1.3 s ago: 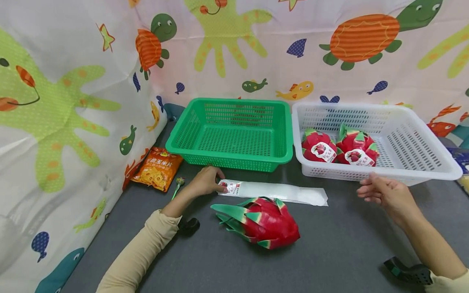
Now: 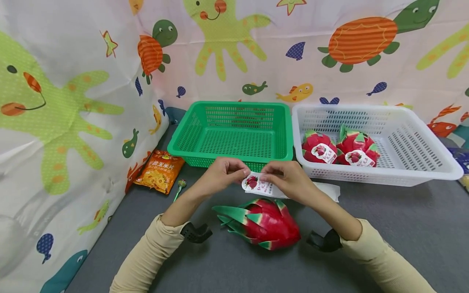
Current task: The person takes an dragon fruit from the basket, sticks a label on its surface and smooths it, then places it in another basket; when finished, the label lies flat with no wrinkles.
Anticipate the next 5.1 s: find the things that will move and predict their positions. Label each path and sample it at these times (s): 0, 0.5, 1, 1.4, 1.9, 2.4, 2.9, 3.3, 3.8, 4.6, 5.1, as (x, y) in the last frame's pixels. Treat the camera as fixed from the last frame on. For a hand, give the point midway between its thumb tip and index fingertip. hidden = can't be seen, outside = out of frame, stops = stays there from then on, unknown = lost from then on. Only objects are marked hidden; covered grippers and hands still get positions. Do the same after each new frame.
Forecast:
dragon fruit sticker label: (256, 184) (257, 182) (277, 176) (276, 184) (279, 191) (285, 225) (285, 226) (282, 227) stops
left hand: (251, 174) (249, 172) (225, 173) (265, 172) (272, 184) (275, 219) (285, 223) (280, 225) (276, 226) (276, 227) (226, 164)
right hand: (261, 177) (260, 180) (277, 163) (273, 171) (291, 188) (295, 217) (295, 214) (293, 233) (295, 237) (306, 236) (266, 212)

